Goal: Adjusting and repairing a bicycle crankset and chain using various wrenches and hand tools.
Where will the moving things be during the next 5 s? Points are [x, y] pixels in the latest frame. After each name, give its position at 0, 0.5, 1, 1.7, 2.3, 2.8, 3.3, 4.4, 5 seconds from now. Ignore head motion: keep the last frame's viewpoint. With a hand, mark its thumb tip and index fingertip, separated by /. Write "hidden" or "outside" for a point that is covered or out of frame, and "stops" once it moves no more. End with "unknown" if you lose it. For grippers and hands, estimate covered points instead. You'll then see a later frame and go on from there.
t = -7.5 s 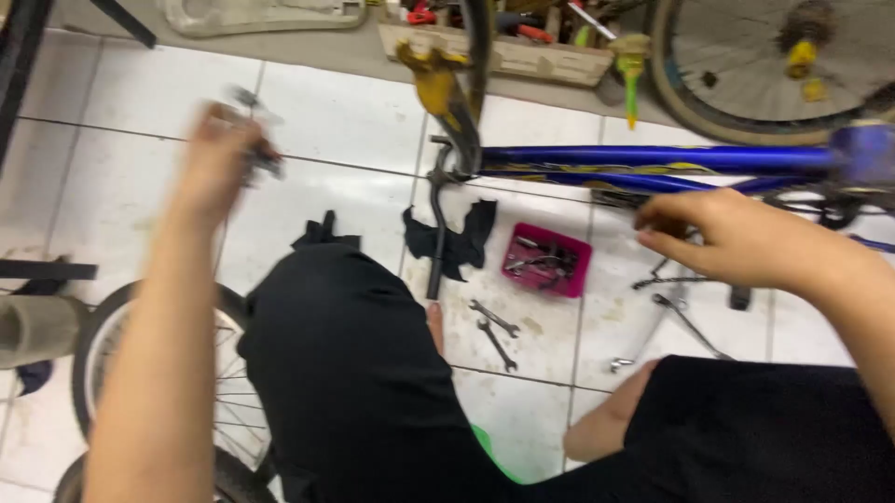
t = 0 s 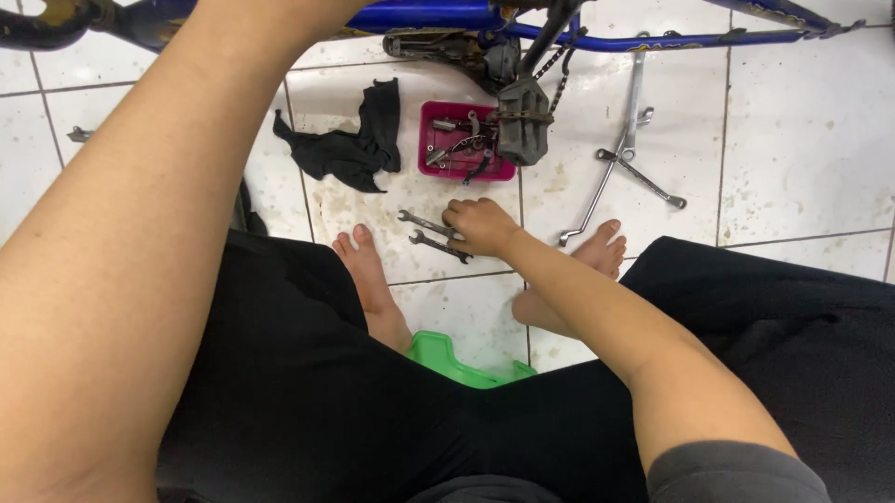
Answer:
silver open-ended wrench: [431, 225] [441, 227] [685, 168] [643, 35] [634, 25] [632, 21] [655, 22] hidden hidden
right hand: [453, 241]/[451, 223] [471, 220]/[452, 223] [686, 145]/[701, 155] [663, 47]/[646, 52] [649, 33]/[632, 33] [647, 26]/[629, 26] [649, 12]/[645, 11] [655, 20]/[650, 25] outside

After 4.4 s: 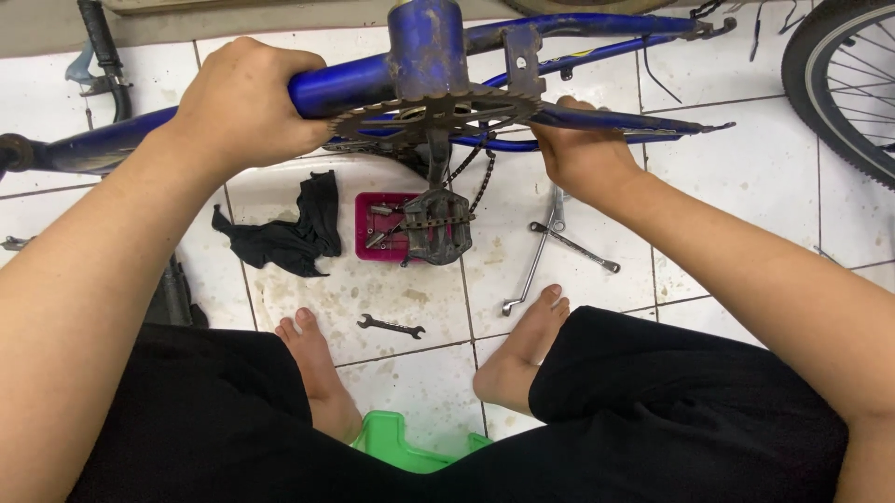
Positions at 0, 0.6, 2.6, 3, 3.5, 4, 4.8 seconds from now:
silver open-ended wrench: hidden hidden hidden [503, 142] [483, 162] [477, 164] [521, 124]
right hand: [552, 135]/[547, 140] [543, 108]/[552, 114] [538, 117]/[525, 119] [511, 148]/[497, 153] [482, 147]/[480, 156] [475, 144]/[473, 153] [496, 126]/[507, 140]

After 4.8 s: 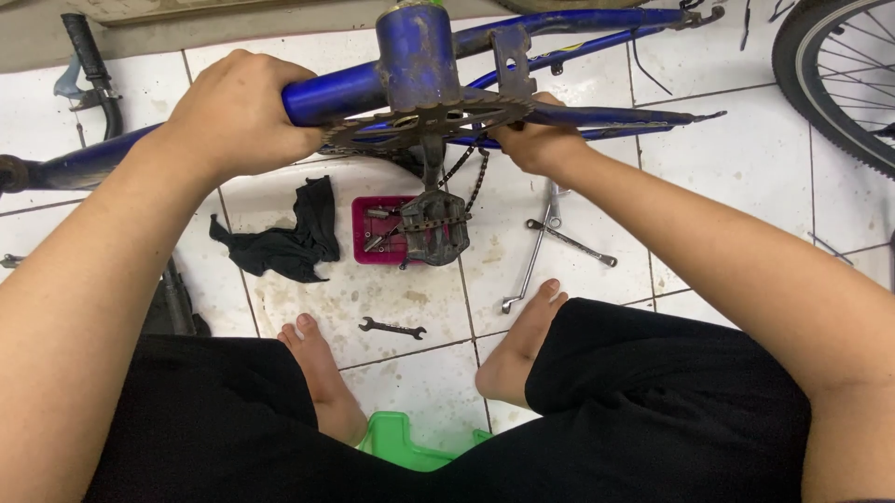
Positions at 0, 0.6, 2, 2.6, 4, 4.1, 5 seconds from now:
silver open-ended wrench: [512, 126] hidden hidden [517, 132] hidden hidden [492, 137]
left hand: [326, 130]/[300, 131] [328, 133]/[300, 130] [327, 131]/[313, 90] [324, 129]/[298, 115] [314, 131]/[307, 99] [315, 134]/[307, 103] [308, 135]/[300, 112]
right hand: [487, 128]/[499, 142] [505, 117]/[525, 130] [493, 109]/[520, 120] [500, 128]/[510, 154] [528, 130]/[512, 116] [497, 121]/[507, 136] [495, 128]/[491, 152]

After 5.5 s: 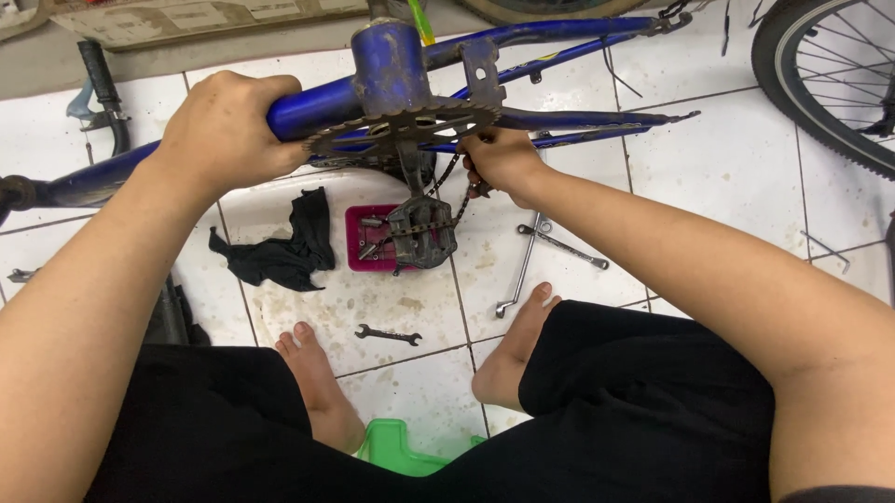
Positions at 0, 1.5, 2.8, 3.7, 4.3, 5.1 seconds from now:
silver open-ended wrench: [474, 170] hidden [470, 173] [482, 153] [490, 139] hidden
right hand: [469, 140]/[459, 155] [476, 127]/[495, 128] [464, 146]/[461, 165] [472, 126]/[502, 140] [472, 133]/[487, 165] [475, 129]/[505, 143]

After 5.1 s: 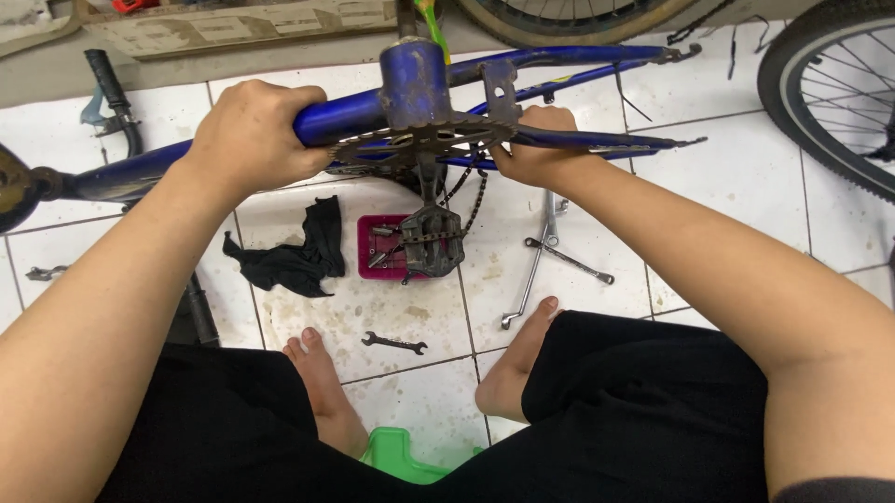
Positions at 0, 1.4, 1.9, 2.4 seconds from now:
left hand: [333, 148]/[321, 128] [323, 148]/[314, 129] [325, 148]/[318, 127] [314, 153]/[308, 133]
right hand: [490, 142]/[518, 157] [504, 110]/[516, 130] [494, 117]/[495, 133] [473, 133]/[482, 125]

